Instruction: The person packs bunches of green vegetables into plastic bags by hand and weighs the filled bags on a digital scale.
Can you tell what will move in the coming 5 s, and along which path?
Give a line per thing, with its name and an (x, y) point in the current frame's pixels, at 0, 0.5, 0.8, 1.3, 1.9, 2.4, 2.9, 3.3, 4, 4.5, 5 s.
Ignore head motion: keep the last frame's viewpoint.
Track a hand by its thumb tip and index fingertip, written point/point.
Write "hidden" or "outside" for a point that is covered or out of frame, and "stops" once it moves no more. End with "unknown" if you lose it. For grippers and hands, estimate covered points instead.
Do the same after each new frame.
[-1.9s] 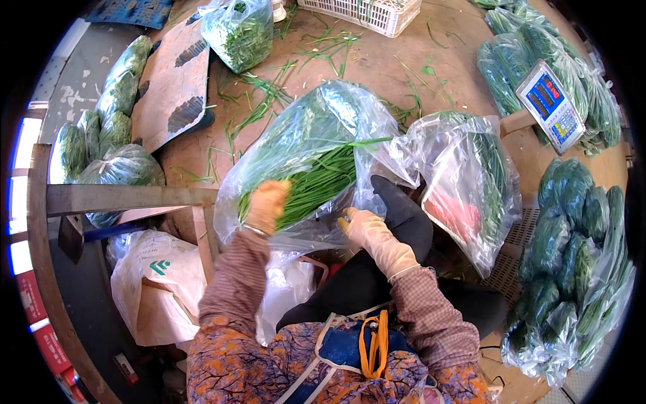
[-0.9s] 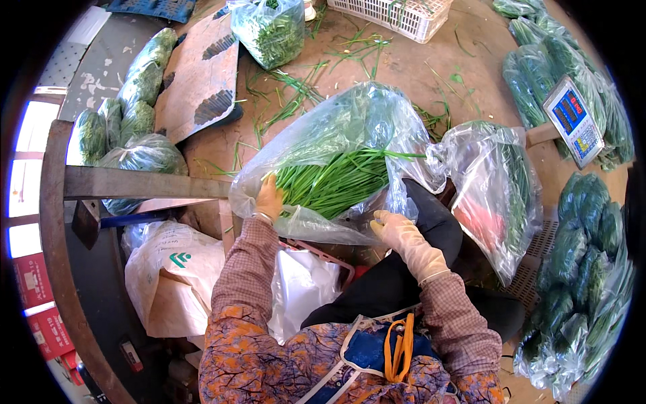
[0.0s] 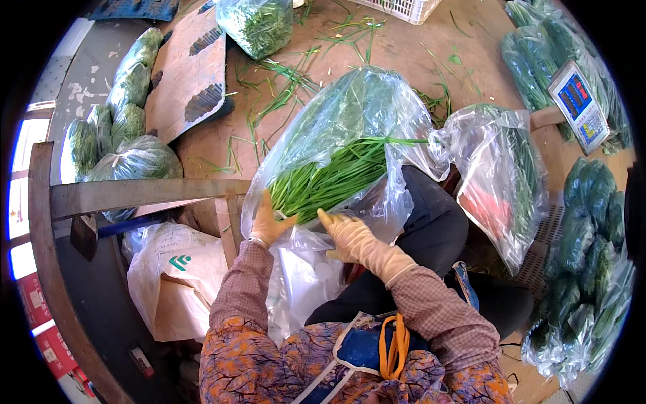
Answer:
bunch of green chives: (325, 179) (331, 182) (329, 181) (337, 177) (370, 183) (371, 182) (365, 183) (372, 180) (377, 180) (381, 181) (323, 207)
left hand: (295, 218)/(268, 189) (299, 226)/(273, 186) (295, 216)/(274, 193) (308, 213)/(300, 203) (342, 227)/(344, 215) (353, 168)/(341, 169) (313, 170)/(304, 178) (356, 241)/(351, 218) (304, 190)/(328, 207) (360, 211)/(376, 206) (331, 178)/(349, 180)
right hand: (329, 250)/(324, 211) (320, 275)/(309, 244) (334, 284)/(324, 256) (329, 218)/(334, 216) (354, 220)/(349, 218) (351, 219)/(349, 217) (350, 219)/(346, 216) (351, 221)/(348, 216) (369, 221)/(361, 212) (357, 233)/(358, 216) (355, 332)/(339, 301)

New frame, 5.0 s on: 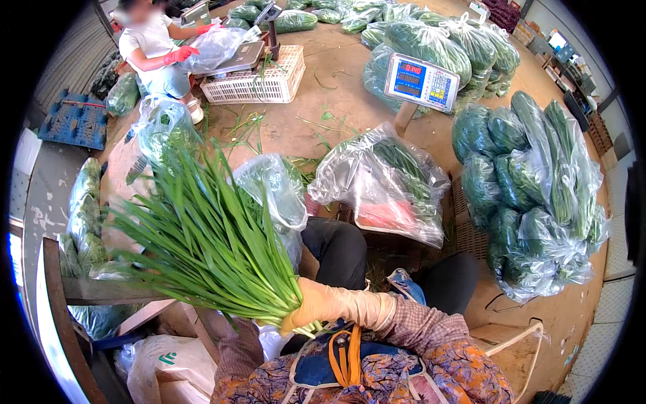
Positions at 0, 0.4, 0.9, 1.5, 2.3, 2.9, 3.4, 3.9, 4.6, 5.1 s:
bunch of green chives: (217, 247) (228, 237) (326, 170) (400, 120) (401, 98) (345, 170) (387, 156) (418, 174) (414, 189) (417, 195)
clear plastic bag with some greens: (384, 182) (384, 182) (384, 182) (358, 188) (444, 186) (412, 156) (377, 145) (410, 148) (398, 183) (415, 190)
left hand: (252, 250)/(269, 249) (286, 250)/(281, 249) (273, 263)/(265, 263) (330, 189)/(320, 187) (371, 122)/(374, 124) (325, 126)/(339, 119) (286, 112)/(282, 113) (353, 24)/(360, 38) (320, 175)/(319, 171) (383, 180)/(385, 181)
right hand: (284, 333)/(265, 316) (293, 337)/(270, 312) (400, 262)/(353, 231) (449, 240)/(416, 203) (395, 193)/(396, 161) (406, 187)/(402, 178) (435, 183)/(448, 169) (495, 179)/(494, 170) (464, 230)/(502, 217) (450, 226)/(442, 220)

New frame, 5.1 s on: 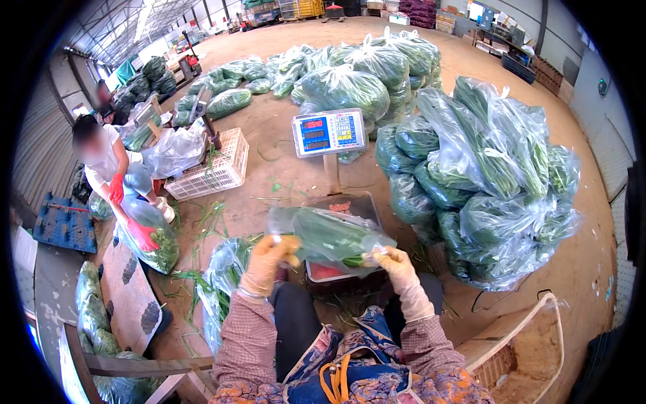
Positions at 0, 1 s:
bunch of green chives: (328, 242) (337, 258)
clear plastic bag with some greens: (328, 238) (334, 254)
left hand: (289, 243)/(296, 241) (337, 266)/(343, 268)
right hand: (375, 257)/(368, 253) (342, 260)/(337, 260)

